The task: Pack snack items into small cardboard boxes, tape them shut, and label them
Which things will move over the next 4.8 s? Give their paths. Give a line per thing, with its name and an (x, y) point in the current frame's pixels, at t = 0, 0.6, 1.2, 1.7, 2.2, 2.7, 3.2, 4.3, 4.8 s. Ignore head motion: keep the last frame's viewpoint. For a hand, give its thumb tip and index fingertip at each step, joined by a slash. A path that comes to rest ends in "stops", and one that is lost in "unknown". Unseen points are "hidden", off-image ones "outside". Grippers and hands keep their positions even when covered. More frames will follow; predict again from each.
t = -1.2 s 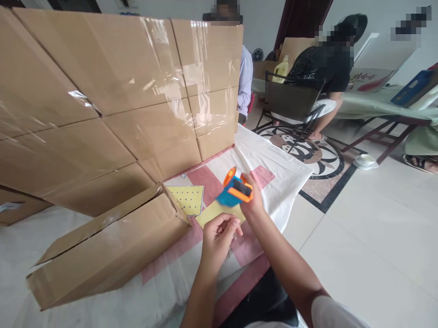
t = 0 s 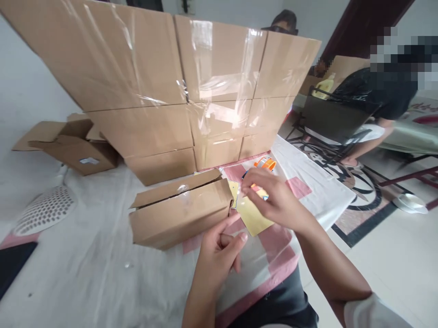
strip of clear tape: (237, 204) (173, 205) (174, 201) (184, 200) (181, 198) stops
small blue-bordered white label: hidden hidden hidden (267, 199) (267, 199) (267, 202) (266, 209) stops
left hand: (246, 230)/(239, 215) (208, 216)/(202, 196) (208, 217)/(205, 201) (217, 215)/(210, 200) (226, 211)/(217, 196) (275, 216)/(279, 218) (262, 208)/(262, 212) (261, 206)/(263, 210) (262, 208)/(263, 205)
right hand: (246, 188)/(248, 197) (202, 182)/(204, 189) (218, 211)/(211, 170) (236, 220)/(232, 186) (273, 199)/(266, 193) (269, 199)/(268, 201) (272, 204)/(269, 196) (272, 204)/(272, 211) (272, 204)/(276, 212)

